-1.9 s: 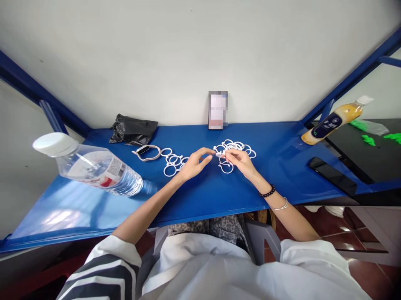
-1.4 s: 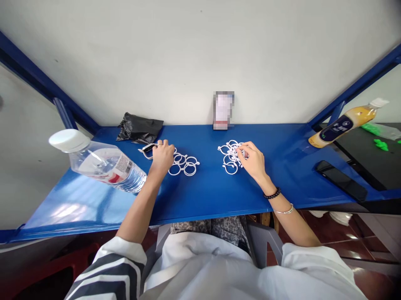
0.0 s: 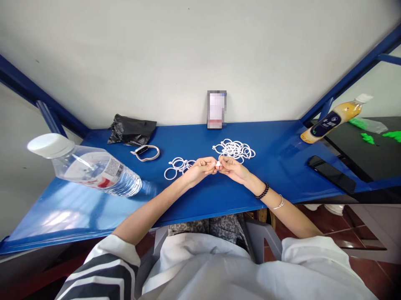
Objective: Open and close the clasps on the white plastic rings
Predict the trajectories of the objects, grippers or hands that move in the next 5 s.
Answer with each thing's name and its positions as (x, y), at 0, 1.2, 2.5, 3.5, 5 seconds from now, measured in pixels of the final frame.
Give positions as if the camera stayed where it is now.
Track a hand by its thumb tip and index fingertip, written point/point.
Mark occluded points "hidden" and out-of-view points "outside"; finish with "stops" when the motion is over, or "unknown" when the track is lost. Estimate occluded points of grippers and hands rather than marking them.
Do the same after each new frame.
white plastic ring: (217, 164) (234, 153) hidden hidden hidden
left hand: (219, 163)/(216, 168) (179, 158)/(177, 153) (218, 155)/(214, 157) (217, 161)/(209, 169) (213, 159)/(211, 160)
right hand: (221, 161)/(221, 166) (231, 148)/(229, 151) (216, 153)/(214, 155) (214, 155)/(221, 165) (211, 162)/(211, 159)

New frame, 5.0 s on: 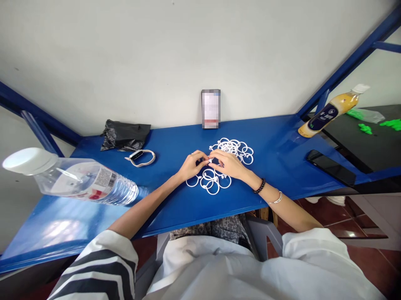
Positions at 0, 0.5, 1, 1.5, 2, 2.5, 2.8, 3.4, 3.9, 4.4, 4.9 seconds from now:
white plastic ring: (209, 161) (209, 165) (212, 159) (227, 152) (228, 151) hidden hidden hidden hidden hidden hidden
white plastic ring: hidden (213, 189) (213, 189) (213, 189) (212, 182) (206, 166) (205, 169) (211, 160) (215, 158) (225, 152) hidden
white plastic ring: hidden hidden hidden hidden hidden hidden hidden (215, 185) (215, 185) (215, 185) (212, 161)
left hand: (210, 160)/(208, 161) (213, 164)/(208, 172) (209, 155)/(210, 162) (209, 158)/(210, 158) (216, 179)/(212, 179) (212, 165)/(210, 164) (210, 165)/(210, 164) (213, 162)/(208, 173) (210, 158)/(212, 165) (206, 155)/(209, 153) (215, 163)/(213, 159)
right hand: (209, 163)/(209, 161) (209, 164)/(217, 173) (216, 154)/(218, 164) (224, 149)/(224, 149) (225, 147)/(225, 147) (212, 163)/(211, 163) (213, 161)/(213, 161) (213, 159)/(216, 159) (215, 153)/(217, 156) (222, 155)/(220, 154) (215, 162)/(217, 163)

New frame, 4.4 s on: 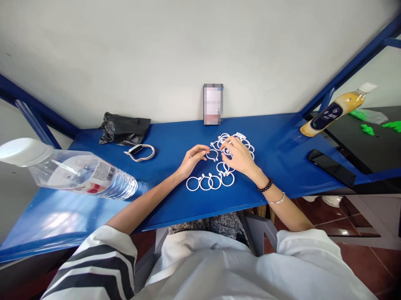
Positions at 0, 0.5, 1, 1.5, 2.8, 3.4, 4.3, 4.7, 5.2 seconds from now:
white plastic ring: (215, 182) (213, 157) (213, 159) (213, 162) hidden hidden hidden hidden hidden
white plastic ring: (206, 183) (206, 183) (206, 183) (206, 183) (212, 164) (213, 161) (212, 163) (214, 161) (229, 150)
left hand: (207, 151)/(210, 150) (215, 159)/(214, 156) (215, 160)/(214, 164) (216, 163)/(215, 172) (212, 155)/(214, 152) (213, 159)/(212, 161) (215, 161)/(208, 171) (212, 158)/(201, 168) (203, 150)/(208, 149)
right hand: (223, 152)/(221, 150) (216, 158)/(218, 160) (214, 156)/(215, 163) (212, 163)/(218, 168) (213, 159)/(214, 162) (213, 156)/(215, 158) (211, 159)/(221, 167) (214, 157)/(225, 166) (224, 147)/(226, 147)

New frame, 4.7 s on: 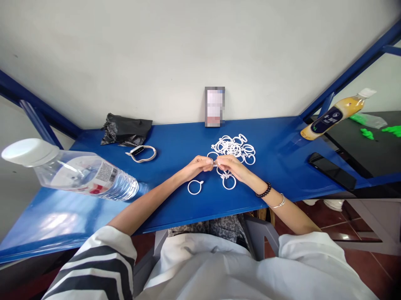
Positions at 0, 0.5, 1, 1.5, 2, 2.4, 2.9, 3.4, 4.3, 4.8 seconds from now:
white plastic ring: (216, 163) (230, 152) hidden hidden hidden hidden hidden hidden hidden hidden
white plastic ring: (194, 187) (194, 187) (200, 187) (207, 170) (211, 158) (212, 161) (216, 161) (218, 164) hidden hidden
pile of white plastic rings: (235, 148) (235, 148) (235, 148) (235, 148) (235, 148) (235, 148) (235, 148) (235, 148) (235, 150) (244, 147)
left hand: (214, 160)/(203, 170) (204, 152)/(209, 151) (205, 152)/(208, 153) (213, 159)/(214, 157) (208, 154)/(210, 159) (213, 159)/(211, 169) (214, 155)/(206, 167) (210, 153)/(204, 165) (208, 158)/(211, 158) (212, 161)/(211, 162)
right hand: (216, 159)/(226, 169) (225, 150)/(227, 150) (200, 184)/(204, 183) (208, 166)/(210, 170) (213, 158)/(213, 156) (213, 160)/(214, 166) (216, 153)/(224, 162) (220, 150)/(229, 161) (217, 152)/(217, 145) (228, 146)/(226, 142)

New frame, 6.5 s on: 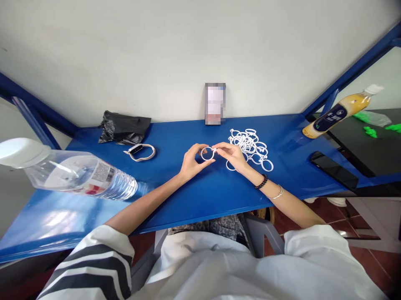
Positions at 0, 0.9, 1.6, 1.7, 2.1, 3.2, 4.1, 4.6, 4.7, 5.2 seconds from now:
white plastic ring: (207, 153) (209, 156) (205, 151) (202, 149) (195, 148) hidden (194, 148) stops
white plastic ring: hidden hidden (226, 147) (226, 147) (226, 147) (210, 153) stops
left hand: (216, 160)/(209, 148) (217, 162)/(211, 152) (211, 155)/(208, 146) (206, 153)/(204, 145) (198, 151)/(197, 144) (214, 162)/(211, 147) stops
right hand: (216, 150)/(212, 149) (216, 153)/(215, 152) (229, 138)/(224, 138) (231, 138)/(226, 139) (225, 149)/(225, 151) (215, 158)/(213, 160) (218, 152)/(215, 149) (218, 152)/(216, 150) stops

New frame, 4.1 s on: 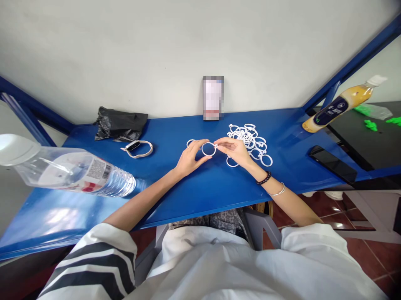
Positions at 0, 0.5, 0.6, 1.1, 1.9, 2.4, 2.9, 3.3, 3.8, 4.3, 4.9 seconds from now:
white plastic ring: (209, 149) (209, 150) (208, 150) (208, 151) (204, 145) (193, 142) stops
white plastic ring: (232, 160) (232, 160) (232, 160) (232, 160) (232, 160) (232, 160) (232, 160) (236, 159) (214, 158) (207, 151) (209, 151)
left hand: (211, 156)/(210, 142) (212, 158)/(209, 142) (212, 158)/(209, 142) (212, 157)/(209, 144) (209, 152)/(205, 141) (199, 143)/(192, 141) (198, 144)/(192, 135) (206, 150)/(207, 148) (219, 167)/(215, 147) (212, 156)/(207, 146) (213, 156)/(209, 143)
right hand: (217, 147)/(214, 144) (217, 147)/(215, 146) (216, 147)/(214, 146) (216, 147)/(215, 148) (220, 142)/(216, 141) (230, 150)/(228, 152) (231, 156)/(230, 157) (231, 155)/(227, 155) (217, 153)/(213, 151) (218, 146)/(216, 148) (216, 149)/(216, 148)

